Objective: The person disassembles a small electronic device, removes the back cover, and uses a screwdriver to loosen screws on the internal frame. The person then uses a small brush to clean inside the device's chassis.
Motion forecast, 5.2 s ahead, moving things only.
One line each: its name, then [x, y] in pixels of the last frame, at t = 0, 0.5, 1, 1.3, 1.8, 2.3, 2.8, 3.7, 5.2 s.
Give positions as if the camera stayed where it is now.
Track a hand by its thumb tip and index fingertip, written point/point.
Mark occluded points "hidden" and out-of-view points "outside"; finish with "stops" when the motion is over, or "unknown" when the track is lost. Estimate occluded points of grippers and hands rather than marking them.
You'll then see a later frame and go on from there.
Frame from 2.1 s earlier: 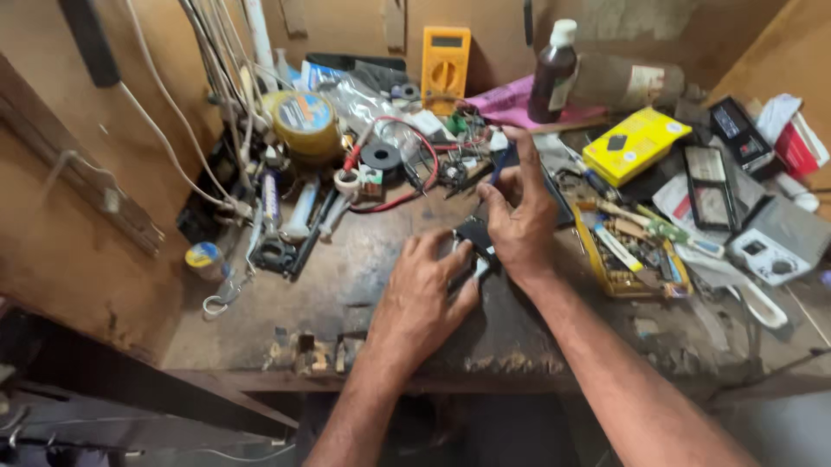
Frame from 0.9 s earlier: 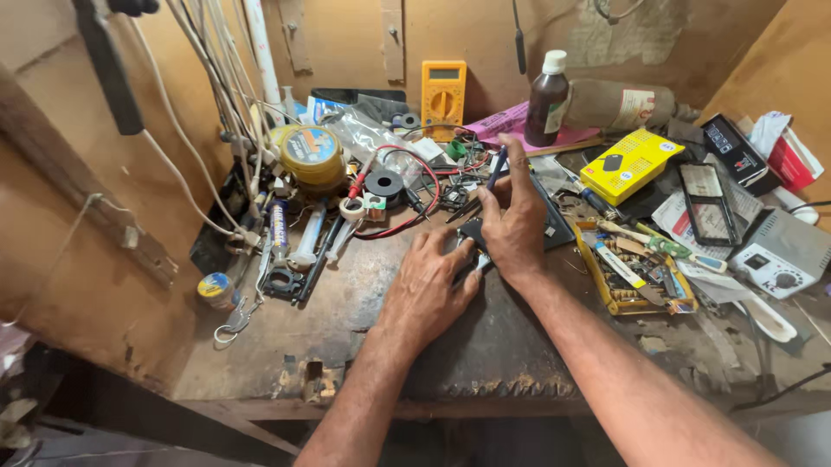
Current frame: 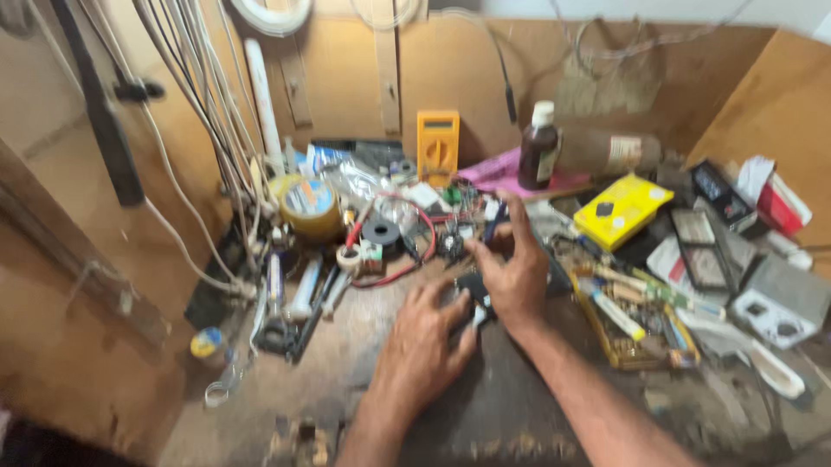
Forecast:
opened black smartphone: [473, 297] [473, 309] [472, 309] [473, 309] [475, 310] [471, 309] [472, 308] [462, 313] [478, 282]
blue precision screwdriver: [493, 224] [499, 234] [498, 234] [501, 231] [532, 245] [530, 283] [524, 290] [519, 289] [558, 283]
left hand: [471, 333]/[467, 301] [474, 344]/[468, 309] [474, 345]/[468, 310] [474, 345]/[468, 310] [475, 344]/[466, 309] [473, 342]/[466, 305] [472, 343]/[463, 301] [473, 349]/[430, 296] [442, 309]/[471, 276]
right hand: [470, 244]/[503, 191] [479, 249]/[512, 199] [479, 252]/[511, 199] [480, 251]/[514, 198] [525, 251]/[559, 210] [486, 301]/[512, 270] [479, 317]/[516, 270] [474, 329]/[504, 269] [521, 283]/[533, 269]

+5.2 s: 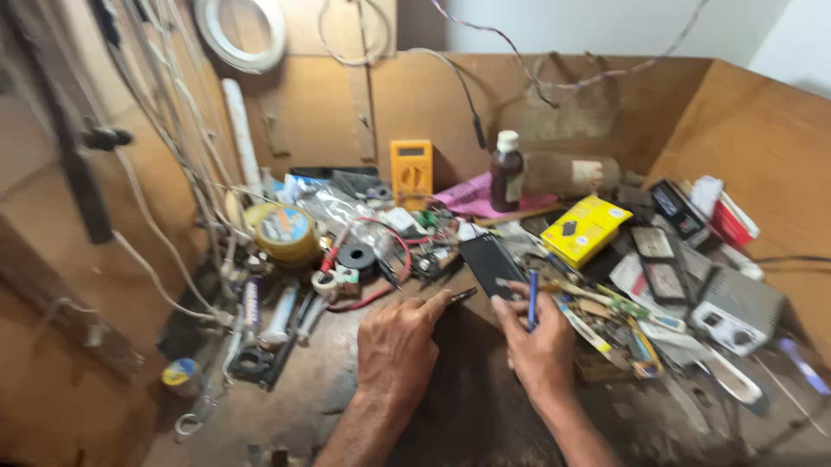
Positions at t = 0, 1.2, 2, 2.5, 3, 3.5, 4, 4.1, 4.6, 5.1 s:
opened black smartphone: [454, 301] [438, 329] [440, 327] [439, 325] [441, 326] [440, 326] [440, 322] [439, 322] [441, 322] [439, 331]
blue precision screwdriver: [532, 300] [530, 332] [497, 336] [483, 339] [477, 337] [477, 337] [482, 342] [481, 342] [473, 335] [474, 335]
left hand: [420, 330]/[447, 295] [455, 343]/[416, 304] [455, 339]/[415, 300] [456, 337]/[416, 299] [456, 341]/[419, 300] [457, 335]/[414, 305] [454, 326]/[418, 308] [453, 325]/[417, 307] [454, 329]/[418, 308] [454, 352]/[406, 289]
right hand: [496, 301]/[508, 287] [517, 327]/[516, 322] [490, 339]/[489, 316] [477, 343]/[478, 325] [474, 336]/[474, 327] [477, 344]/[477, 327] [475, 342]/[475, 322] [474, 343]/[476, 324] [467, 334]/[479, 329] [465, 332]/[477, 330]

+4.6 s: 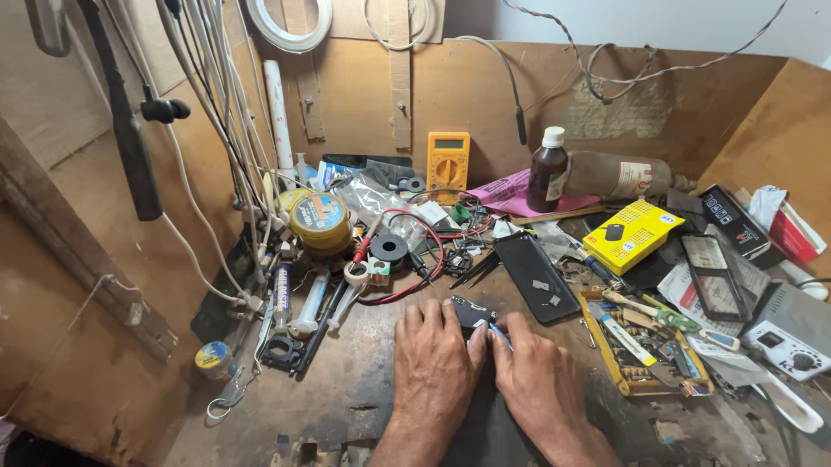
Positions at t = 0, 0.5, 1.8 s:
left hand: [483, 329]/[446, 306] [482, 353]/[435, 285] [482, 355]/[441, 301]

